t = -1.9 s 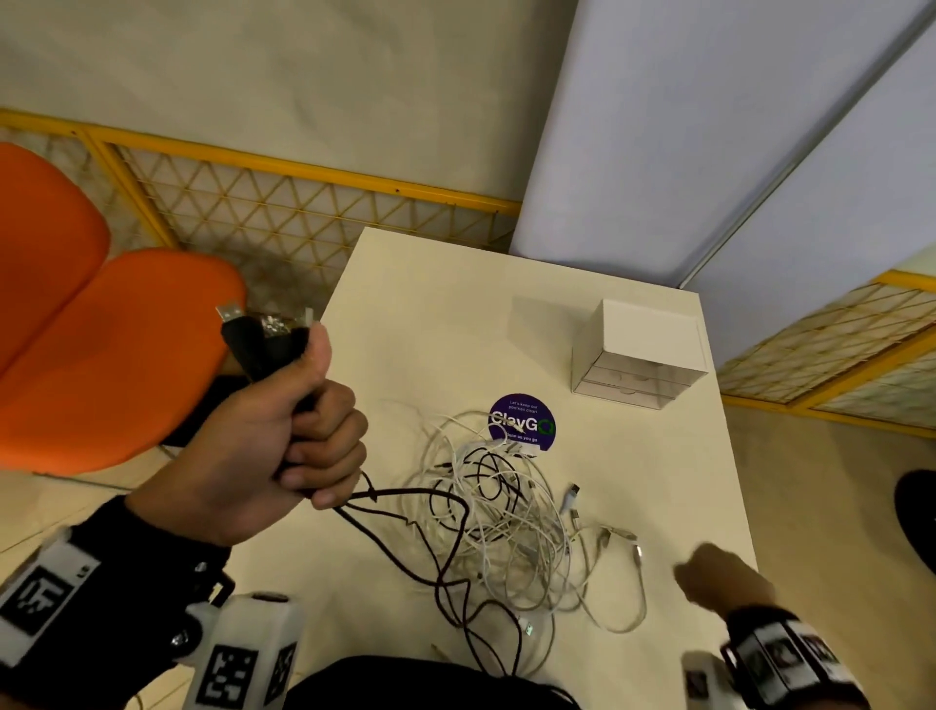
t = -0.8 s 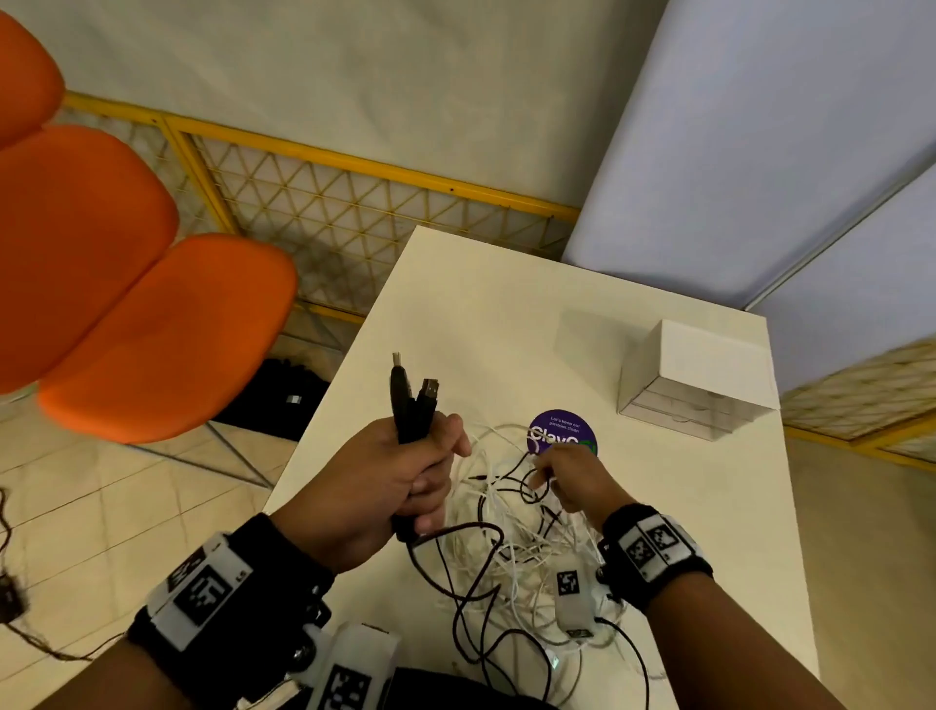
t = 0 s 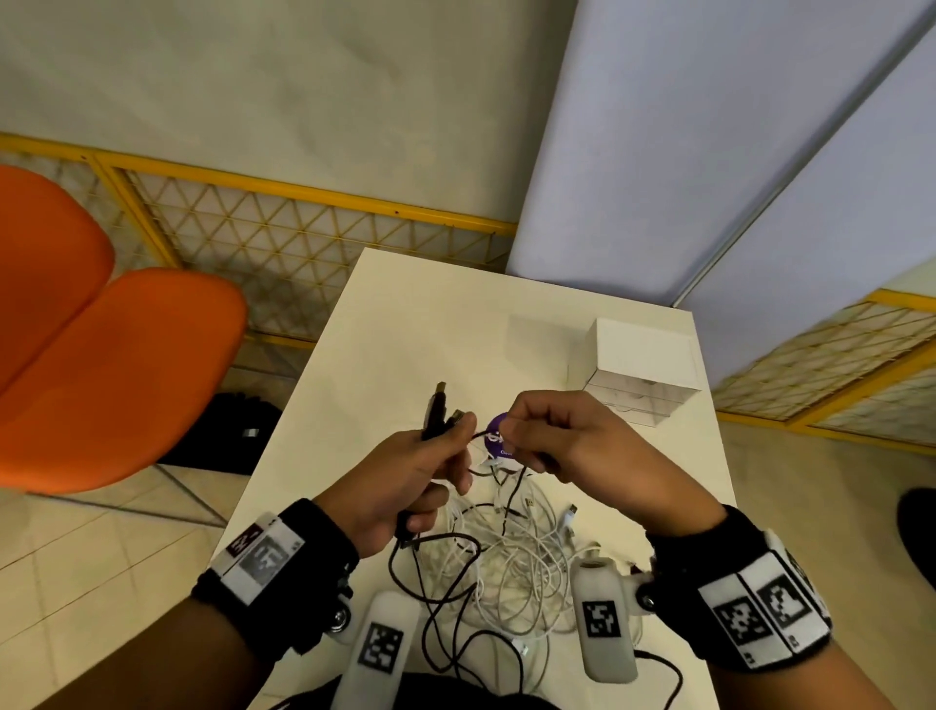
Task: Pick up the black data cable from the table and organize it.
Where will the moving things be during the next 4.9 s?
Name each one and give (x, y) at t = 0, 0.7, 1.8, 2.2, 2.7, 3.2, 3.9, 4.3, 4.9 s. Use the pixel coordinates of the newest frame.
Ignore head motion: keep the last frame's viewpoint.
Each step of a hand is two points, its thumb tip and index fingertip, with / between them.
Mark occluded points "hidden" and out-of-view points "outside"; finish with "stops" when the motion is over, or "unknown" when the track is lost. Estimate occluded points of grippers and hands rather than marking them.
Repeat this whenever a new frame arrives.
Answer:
bundle of black data cables: (412, 539) (465, 492) (458, 513) (432, 568) (390, 524) (445, 474) (337, 442) (302, 458) (415, 526)
left hand: (475, 415)/(466, 463) (495, 506)/(517, 438) (477, 534)/(467, 549) (432, 603)/(423, 637) (413, 410)/(390, 475) (494, 395)/(483, 444) (246, 263)/(278, 322) (218, 271)/(212, 355) (500, 411)/(470, 467)
right hand: (503, 425)/(516, 456) (510, 430)/(493, 438) (513, 419)/(504, 427) (646, 375)/(637, 380) (611, 360)/(582, 376) (466, 432)/(449, 466) (568, 475)/(573, 515) (610, 492)/(609, 523) (503, 418)/(510, 460)

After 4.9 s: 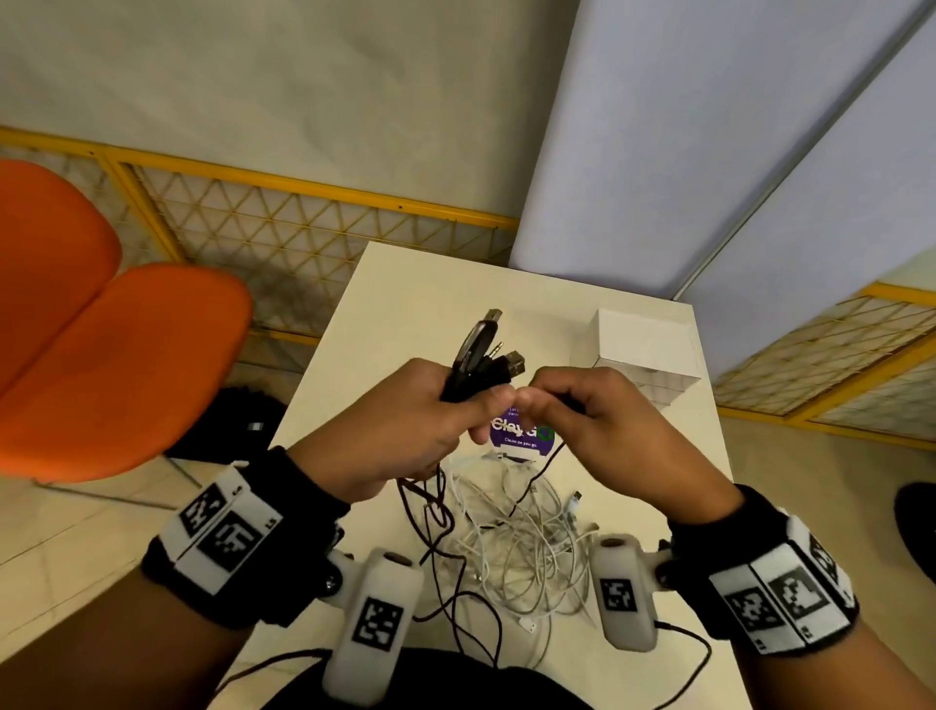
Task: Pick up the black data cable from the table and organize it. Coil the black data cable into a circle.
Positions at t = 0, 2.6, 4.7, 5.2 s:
bundle of black data cables: (431, 490) (478, 468) hidden (520, 454)
left hand: (512, 382)/(483, 435) (498, 307)/(434, 385) unknown
right hand: (514, 389)/(520, 430) (643, 458)/(644, 480) unknown

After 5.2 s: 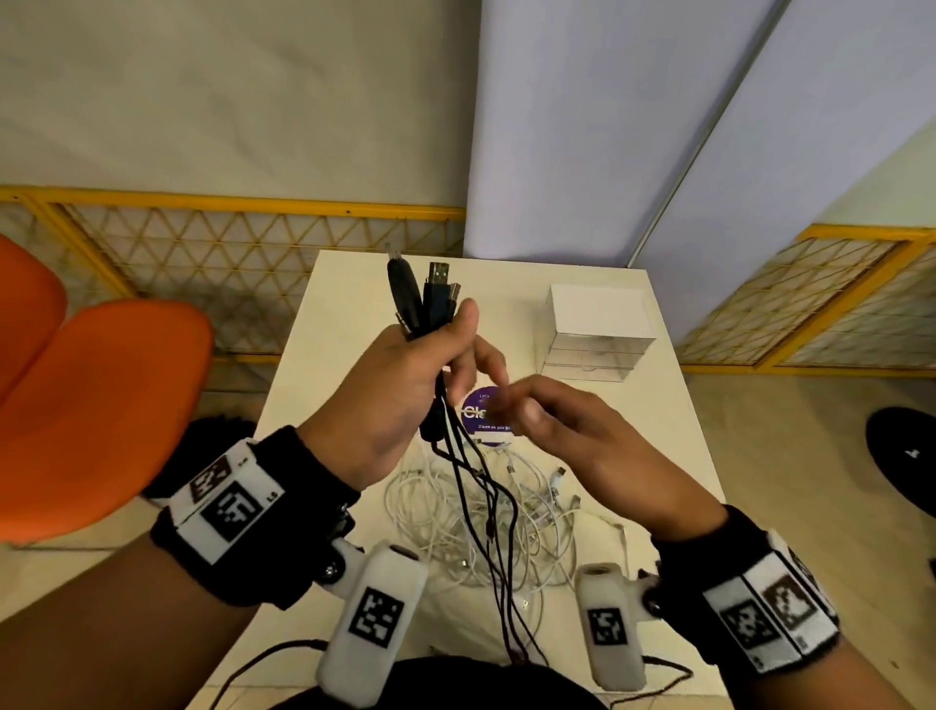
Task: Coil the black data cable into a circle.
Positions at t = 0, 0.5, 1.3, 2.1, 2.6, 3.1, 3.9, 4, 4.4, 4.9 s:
bundle of black data cables: (450, 432) (416, 378) (512, 466) (710, 332) (622, 274) (456, 295) (443, 154) (449, 176) (460, 307) (477, 228)
left hand: (480, 302)/(460, 400) (399, 276)/(444, 352) (428, 329)/(437, 368) (621, 128)/(614, 251) (647, 17)/(688, 167) (601, 123)/(511, 195) (514, 220)/(470, 220) (514, 234)/(467, 242) (527, 265)/(464, 274) (538, 269)/(513, 302)
right hand: (515, 404)/(488, 414) (394, 383)/(443, 440) (379, 346)/(472, 377) (650, 100)/(748, 165) (641, 18)/(696, 108) outside/(518, 84) outside/(410, 107) (337, 65)/(348, 156) (347, 7)/(467, 107) outside/(491, 22)

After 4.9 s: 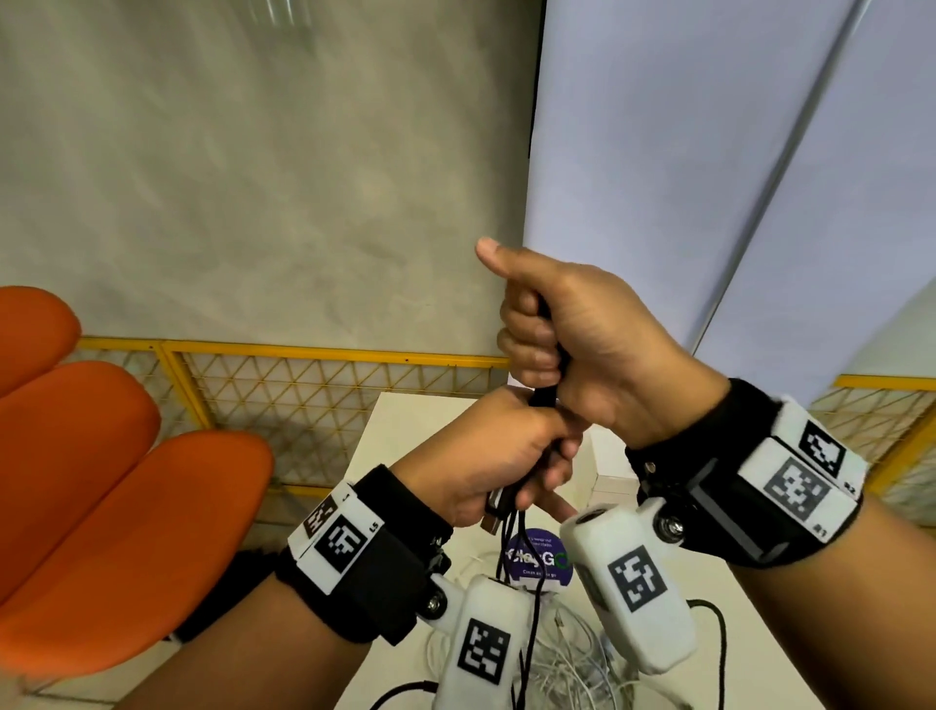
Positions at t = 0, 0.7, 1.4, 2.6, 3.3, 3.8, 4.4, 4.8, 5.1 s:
bundle of black data cables: (538, 403) (528, 401) (495, 353) (485, 408) (496, 491) (453, 521) (425, 563) (450, 541) (395, 602)
left hand: (580, 427)/(564, 452) (567, 434)/(564, 450) (551, 352)/(518, 405) (536, 426)/(512, 484) (522, 566)/(464, 538) (427, 581)/(405, 559) (382, 629)/(369, 605) (445, 596)/(413, 571) (479, 596)/(436, 574)
right hand: (480, 248)/(548, 300) (497, 231)/(556, 294) (535, 221)/(505, 250) (522, 491)/(599, 511) (605, 416)/(692, 420) (693, 310)/(776, 355) (759, 453)/(782, 505) (549, 532)/(527, 440) (458, 561)/(430, 520)

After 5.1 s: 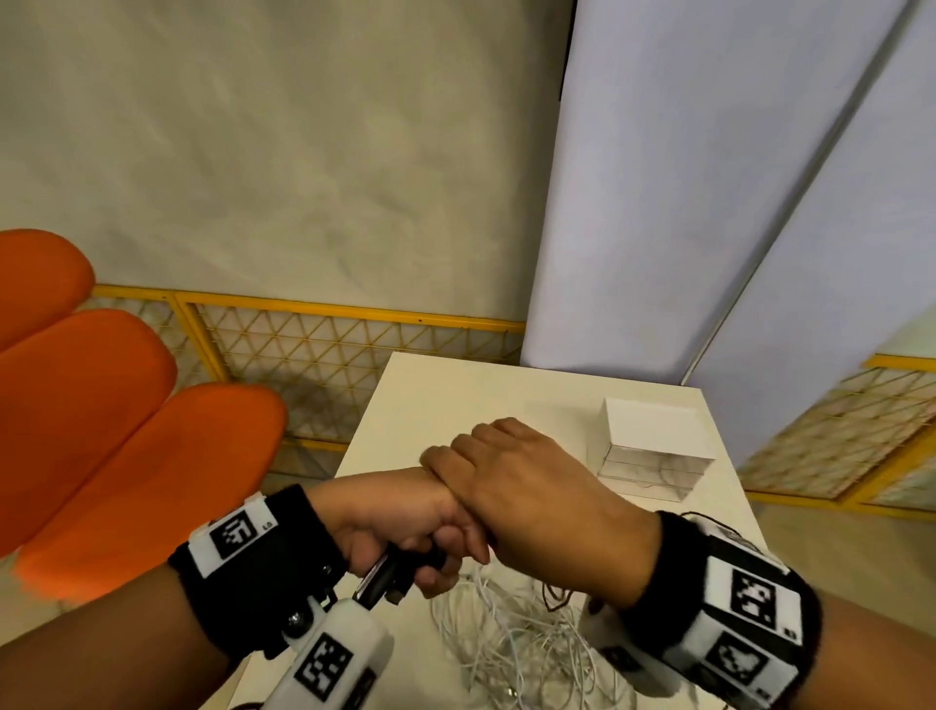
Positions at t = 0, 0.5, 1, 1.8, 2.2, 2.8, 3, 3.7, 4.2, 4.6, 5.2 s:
bundle of black data cables: (402, 564) (472, 496) (435, 572) (528, 487) (563, 433) (511, 503) (542, 422) (468, 387) (499, 370) (506, 343) (495, 316)
left hand: (488, 563)/(445, 540) (479, 576)/(435, 540) (512, 576)/(461, 542) (581, 460)/(595, 482) (644, 473)/(541, 478) (587, 499)/(582, 495) (592, 476)/(542, 459) (519, 423)/(443, 416) (552, 395)/(499, 404) (569, 334)/(533, 386) (565, 315)/(546, 315)
right hand: (467, 526)/(439, 483) (481, 500)/(508, 486) (501, 474)/(504, 481) (571, 407)/(590, 413) (584, 371)/(612, 386) (594, 428)/(605, 434) (571, 420)/(593, 416) (659, 322)/(727, 306) (536, 349)/(589, 387) (544, 296)/(540, 324) (534, 274)/(511, 298)

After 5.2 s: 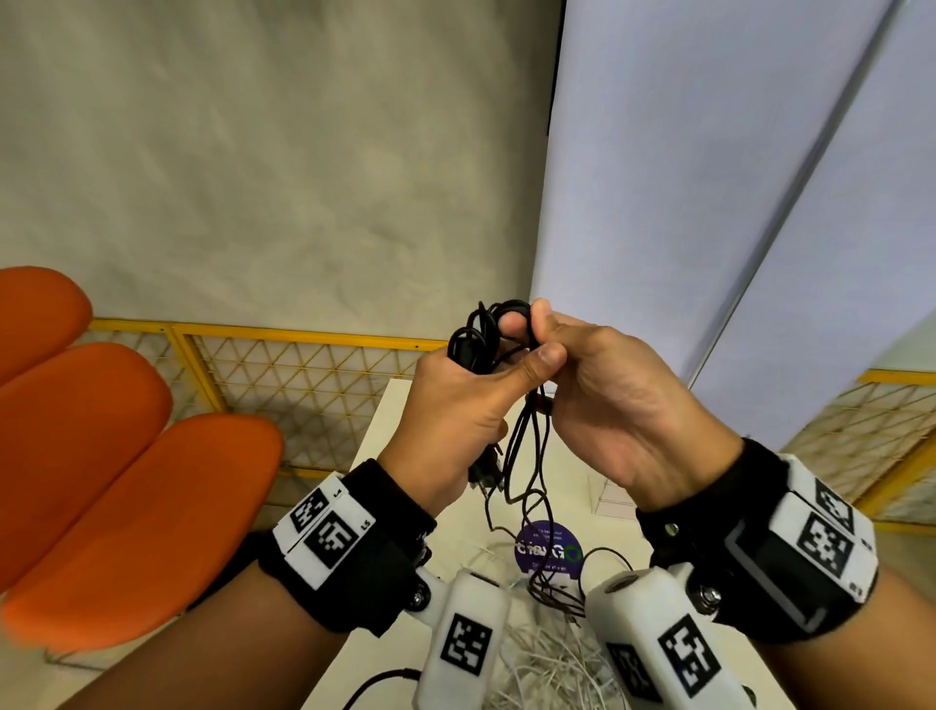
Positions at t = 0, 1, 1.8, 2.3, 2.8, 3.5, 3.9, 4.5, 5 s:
bundle of black data cables: (490, 351) (520, 336) (520, 333) (435, 301) (288, 290) hidden hidden hidden (518, 376)
left hand: (558, 349)/(540, 349) (544, 355)/(557, 361) (553, 360)/(581, 363) (497, 263)/(465, 325) (308, 180)/(289, 275) unknown
right hand: (527, 309)/(506, 333) (444, 340)/(456, 365) (443, 311)/(456, 353) (441, 420)/(444, 412) (662, 423)/(716, 419) unknown

